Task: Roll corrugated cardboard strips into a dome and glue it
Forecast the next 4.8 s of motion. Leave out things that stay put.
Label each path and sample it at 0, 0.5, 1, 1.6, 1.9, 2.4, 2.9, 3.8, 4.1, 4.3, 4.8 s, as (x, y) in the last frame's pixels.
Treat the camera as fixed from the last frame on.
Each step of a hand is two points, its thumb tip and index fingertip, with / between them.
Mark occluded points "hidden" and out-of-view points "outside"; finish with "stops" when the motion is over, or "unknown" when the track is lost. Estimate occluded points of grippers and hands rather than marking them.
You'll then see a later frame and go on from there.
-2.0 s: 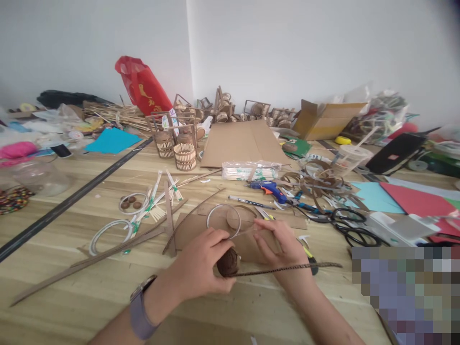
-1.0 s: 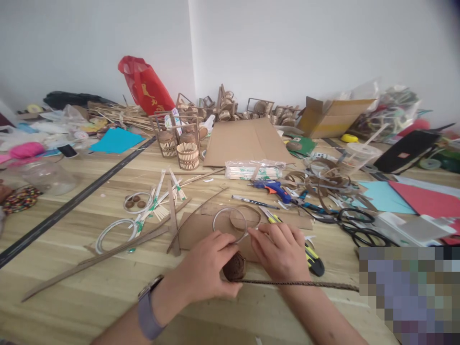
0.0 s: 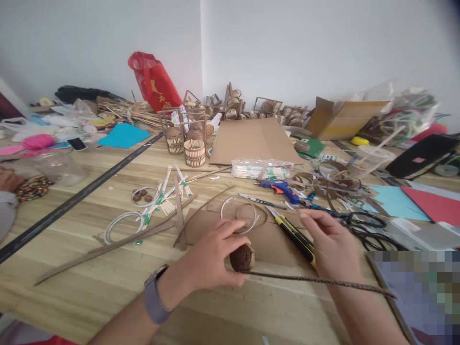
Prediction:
coiled corrugated cardboard strip: (241, 258) (246, 252) (246, 255) (247, 258) (248, 260) (247, 256) (252, 255) (249, 258) (247, 252) stops
short piece of white tape: (303, 215) (263, 245) (259, 249) (258, 249) (258, 248) (255, 246) (256, 248) (257, 252) (254, 249) stops
left hand: (242, 280)/(250, 254) (245, 266)/(256, 243) (248, 267)/(257, 248) (248, 270)/(258, 252) (252, 273)/(259, 257) (246, 264)/(249, 257) (249, 261)/(248, 263) (248, 260)/(263, 244) (242, 255)/(258, 238) (240, 256)/(256, 238) (239, 258)/(254, 238)
right hand: (297, 214)/(296, 217) (268, 244)/(264, 242) (262, 249)/(256, 245) (256, 252)/(256, 248) (255, 251)/(256, 248) (253, 249)/(250, 244) (258, 248)/(247, 229) (247, 258)/(246, 229) (261, 246)/(262, 244) (256, 248)/(257, 257) (256, 250)/(252, 257)

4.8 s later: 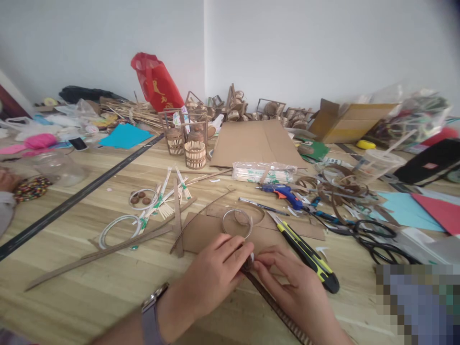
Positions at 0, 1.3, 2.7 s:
right hand: (257, 260)/(252, 268) (260, 258)/(255, 266) (267, 264)/(263, 274)

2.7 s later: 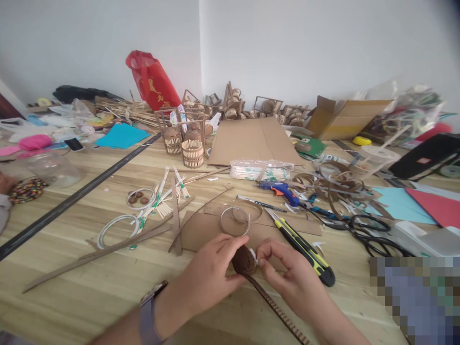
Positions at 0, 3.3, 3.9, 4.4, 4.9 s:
coiled corrugated cardboard strip: (244, 261) (237, 246) (238, 245) (245, 259) (247, 261)
left hand: (238, 271)/(249, 239) (242, 263)/(244, 234) (242, 261)/(244, 233) (248, 271)/(255, 243) (246, 266)/(257, 252)

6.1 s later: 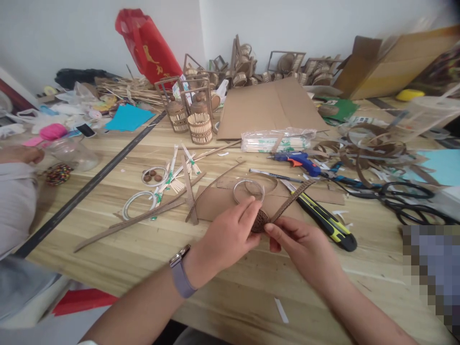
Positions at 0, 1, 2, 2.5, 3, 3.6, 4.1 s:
coiled corrugated cardboard strip: (259, 221) (262, 220) (262, 227) (262, 222) (268, 228) (269, 225) (265, 220)
left hand: (256, 228)/(262, 204) (257, 225)/(266, 206) (252, 226)/(267, 213) (258, 226)/(266, 206) (256, 223)/(269, 212) (259, 222)/(274, 209) (257, 224)/(267, 201)
right hand: (265, 224)/(273, 245) (263, 222)/(281, 250) (264, 221)/(280, 246) (263, 221)/(274, 247) (258, 227)/(271, 252) (256, 226)/(273, 249) (260, 226)/(262, 241)

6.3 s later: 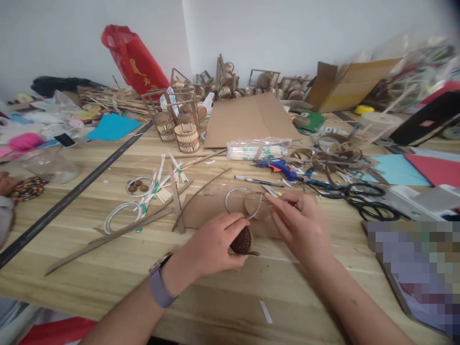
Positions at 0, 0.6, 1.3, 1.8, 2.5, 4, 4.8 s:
coiled corrugated cardboard strip: (241, 241) (246, 244) (232, 223) (234, 223) (243, 229) (244, 230) (246, 233)
thin white tape roll: (244, 203) (245, 204) (229, 192) (221, 197) stops
short piece of white tape: hidden hidden (288, 196) (267, 192) (256, 231) (252, 225) (254, 227)
left hand: (243, 252)/(252, 226) (248, 259)/(256, 228) (236, 238)/(240, 212) (239, 235)/(240, 209) (247, 245)/(252, 213) (252, 247)/(254, 214) (252, 250)/(256, 216)
right hand: (276, 206)/(265, 196) (271, 210)/(265, 214) (289, 198)/(285, 191) (267, 209)/(259, 194) (260, 230)/(258, 227) (252, 230)/(249, 222) (254, 238)/(255, 239)

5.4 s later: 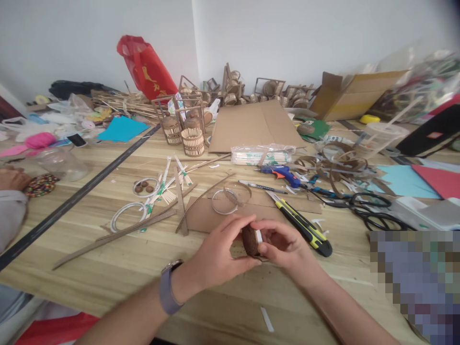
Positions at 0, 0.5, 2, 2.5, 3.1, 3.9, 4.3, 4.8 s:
coiled corrugated cardboard strip: (251, 241) (250, 238) (244, 230) stops
short piece of white tape: (258, 237) (258, 237) (252, 228) stops
left hand: (258, 260)/(259, 218) (253, 249)/(261, 227) (239, 240)/(253, 221) stops
right hand: (258, 246)/(251, 228) (266, 226)/(265, 231) (255, 234)/(252, 240) (257, 235)/(253, 241) (257, 236)/(253, 240) (256, 234)/(252, 239) stops

